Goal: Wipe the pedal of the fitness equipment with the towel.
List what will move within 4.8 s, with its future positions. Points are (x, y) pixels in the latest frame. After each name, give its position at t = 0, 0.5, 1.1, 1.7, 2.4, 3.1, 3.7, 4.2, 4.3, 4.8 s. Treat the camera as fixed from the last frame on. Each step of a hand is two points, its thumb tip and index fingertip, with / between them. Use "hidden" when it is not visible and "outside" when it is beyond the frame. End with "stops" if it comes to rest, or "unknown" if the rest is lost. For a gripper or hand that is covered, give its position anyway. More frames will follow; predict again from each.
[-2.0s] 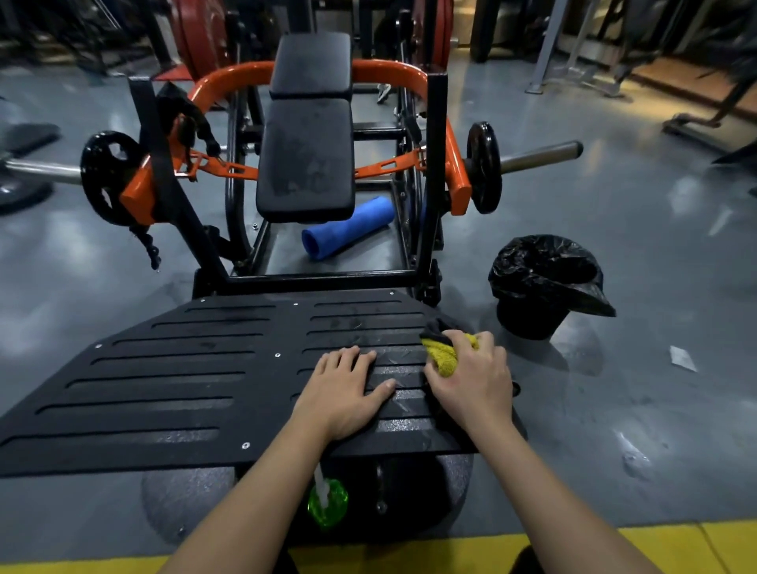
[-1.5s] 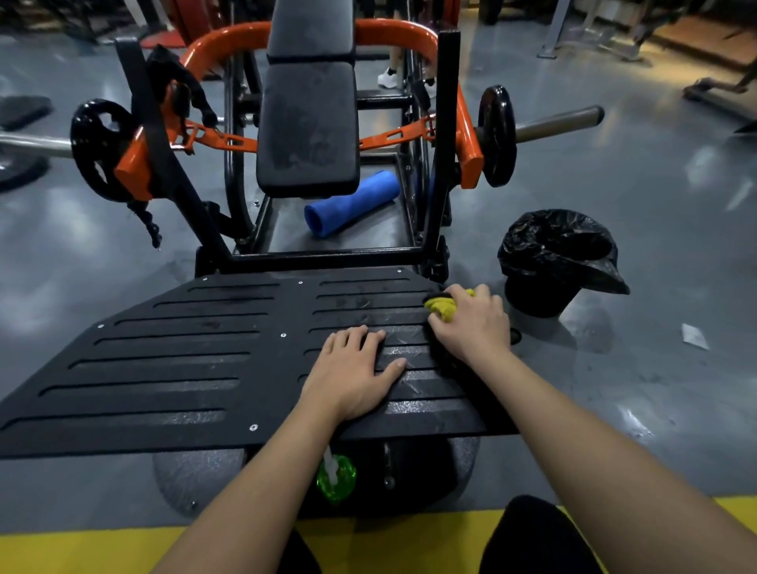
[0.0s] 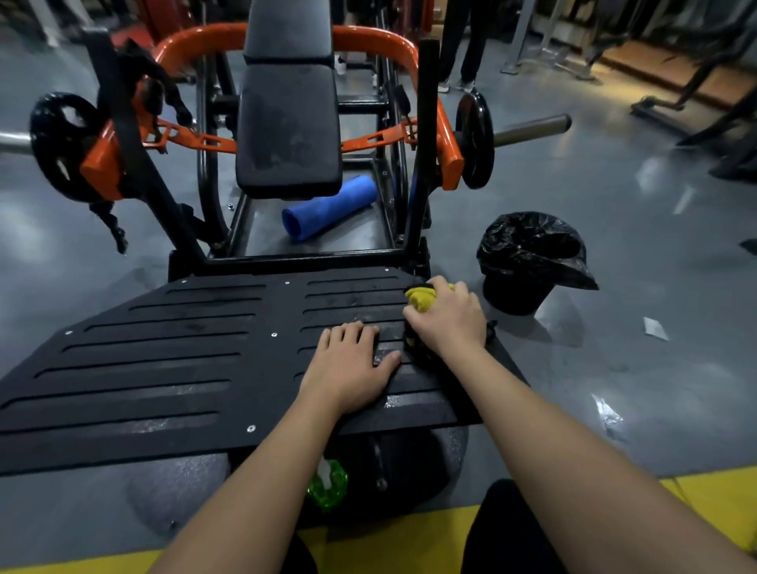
yellow and black towel: (422, 307) (405, 280) (459, 345) (425, 327) (390, 275) (398, 351) (382, 284) (370, 263) (374, 269) (367, 356)
left hand: (397, 350)/(376, 324) (399, 350)/(376, 324) (397, 353)/(374, 325) (326, 329)/(313, 309) stops
right hand: (409, 308)/(430, 289) (392, 270)/(413, 251) (449, 340)/(464, 324) (424, 304)/(439, 284) (376, 287)/(393, 269) (385, 369)/(421, 352) (376, 284)/(396, 275) (364, 263)/(382, 258) (368, 272)/(387, 268) (352, 368)/(389, 353)

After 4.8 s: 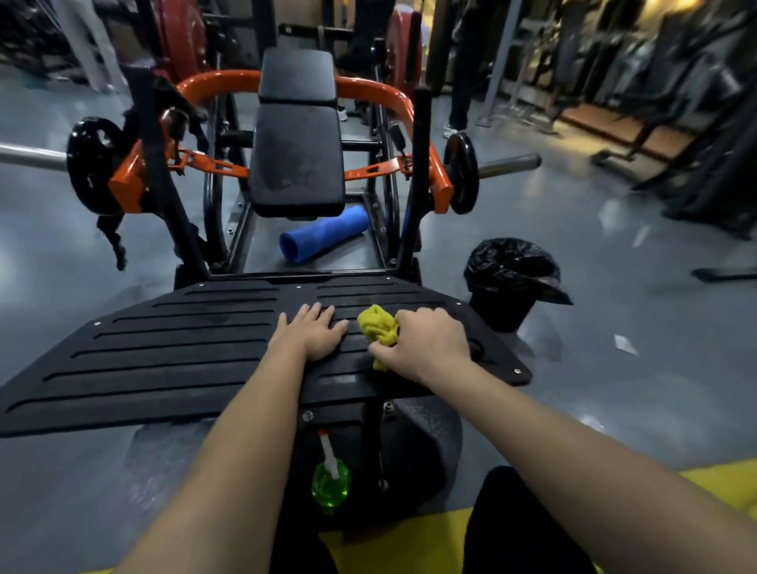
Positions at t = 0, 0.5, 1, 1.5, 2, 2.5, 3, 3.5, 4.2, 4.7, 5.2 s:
yellow and black towel: (383, 333) (377, 317) (349, 277) (364, 298) (358, 327) (349, 314) (349, 322) (344, 315) (358, 344) (334, 317) (355, 325)
left hand: (344, 320)/(329, 305) (342, 321)/(330, 306) (342, 317)/(333, 304) (342, 318)/(332, 305) (337, 317)/(331, 304) (335, 319)/(333, 307) (311, 335)/(298, 318) (302, 333)/(297, 318) stops
right hand: (371, 341)/(401, 332) (364, 313)/(390, 304) (342, 269)/(358, 263) (356, 297)/(371, 293) (345, 331)/(375, 319) (334, 314)/(373, 298) (331, 338)/(364, 311) (335, 320)/(351, 306) (346, 348)/(372, 329) (325, 306)/(346, 296) (344, 327)/(364, 318)

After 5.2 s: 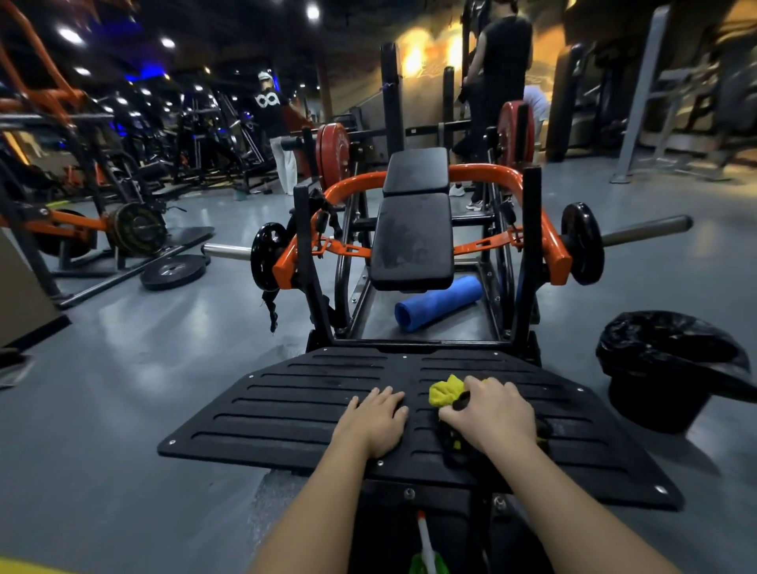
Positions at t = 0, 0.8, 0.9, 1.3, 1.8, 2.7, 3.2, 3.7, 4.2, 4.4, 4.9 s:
yellow and black towel: (454, 404) (442, 404) (440, 395) (433, 371) (450, 410) (443, 357) (447, 350) (444, 404) (409, 411) (406, 396) (402, 360)
left hand: (403, 405)/(400, 389) (404, 406)/(402, 390) (404, 405)/(402, 389) (403, 403)/(402, 388) (402, 405)/(401, 390) (408, 403)/(404, 384) (408, 403)/(405, 385) (407, 404)/(402, 387) (361, 393)/(358, 376) stops
right hand: (442, 404)/(465, 396) (427, 381)/(453, 372) (427, 370)/(449, 363) (425, 359)/(441, 349) (441, 415)/(463, 403) (437, 339)/(452, 336) (443, 341)/(456, 344) (435, 401)/(460, 390) (399, 396)/(425, 398) (398, 369)/(421, 366) (400, 339)/(417, 342)

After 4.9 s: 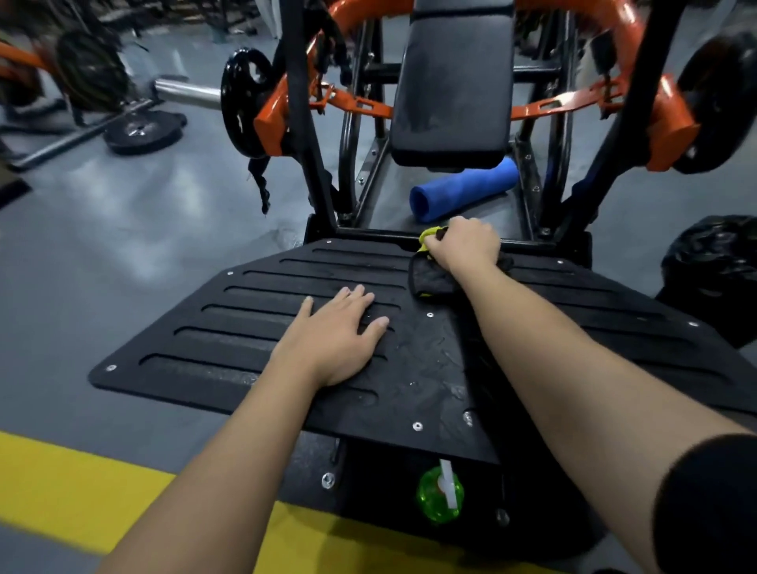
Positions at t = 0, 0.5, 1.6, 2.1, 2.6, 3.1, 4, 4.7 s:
yellow and black towel: (433, 263) (456, 331) (425, 288) (427, 280) (465, 332) (391, 395) (402, 353) (404, 256)
left hand: (383, 316)/(372, 289) (379, 316)/(369, 291) (385, 318)/(375, 290) (384, 320)/(374, 291) (381, 317)/(371, 290) (376, 318)/(370, 293) (340, 317)/(346, 288) (314, 326)/(308, 295)
right hand: (434, 234)/(455, 240) (444, 316)/(478, 313) (424, 249)/(446, 250) (428, 248)/(445, 251) (451, 293)/(481, 286) (374, 359)/(426, 346) (390, 347)/(433, 306) (394, 250)/(423, 235)

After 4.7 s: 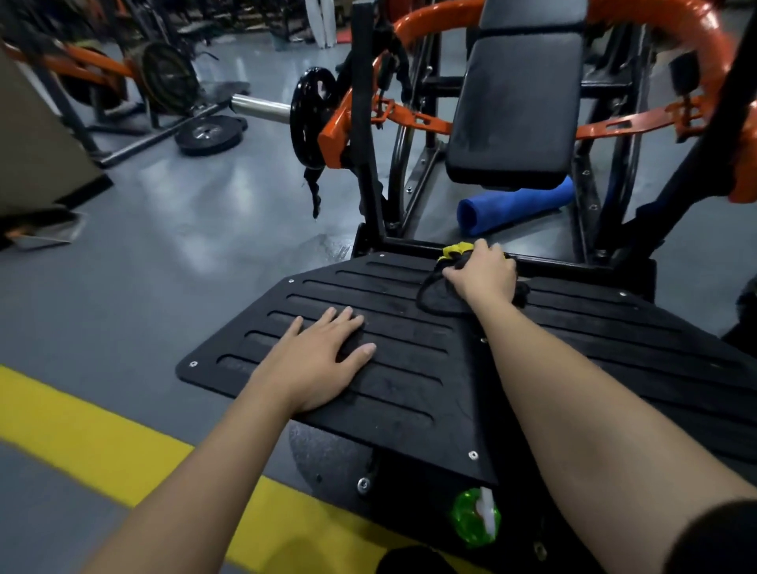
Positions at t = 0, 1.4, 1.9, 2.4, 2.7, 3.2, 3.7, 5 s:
yellow and black towel: (455, 277) (384, 381) (403, 276) (401, 288) (407, 330) (343, 386) (342, 311) (355, 344)
left hand: (371, 343)/(364, 311) (346, 343)/(349, 324) (352, 335)/(356, 315) (350, 335)/(353, 324) (331, 327)/(327, 345) (232, 318)/(223, 319) (250, 317)/(227, 327) (239, 319)/(226, 331)
right hand: (446, 270)/(476, 257) (367, 354)/(411, 326) (402, 266)/(425, 251) (396, 288)/(416, 262) (396, 345)/(420, 310) (319, 394)/(363, 358) (332, 294)/(364, 273) (340, 357)/(379, 316)

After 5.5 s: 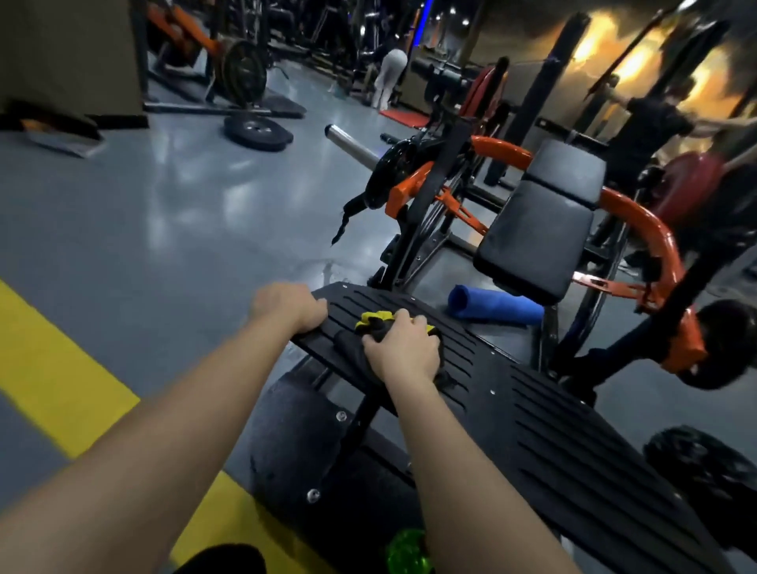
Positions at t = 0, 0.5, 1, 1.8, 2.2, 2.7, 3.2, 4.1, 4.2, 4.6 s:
yellow and black towel: (375, 336) (358, 302) (360, 293) (352, 356) (310, 331) (313, 317) (321, 314) (337, 282) (344, 283) (444, 310)
left hand: (322, 298)/(298, 298) (316, 289)/(296, 299) (315, 279)/(295, 296) (330, 264)/(320, 307) (294, 229)/(311, 254) (315, 267)/(295, 278) (292, 256)/(288, 285) (299, 290)/(271, 304) stops
right hand: (365, 333)/(396, 323) (357, 290)/(382, 284) (354, 290)/(375, 282) (322, 359)/(359, 344) (300, 299)/(323, 282) (309, 286)/(317, 275) (316, 310)/(331, 284) (325, 276)/(352, 271) (337, 275)/(361, 273) (436, 306)/(458, 306)

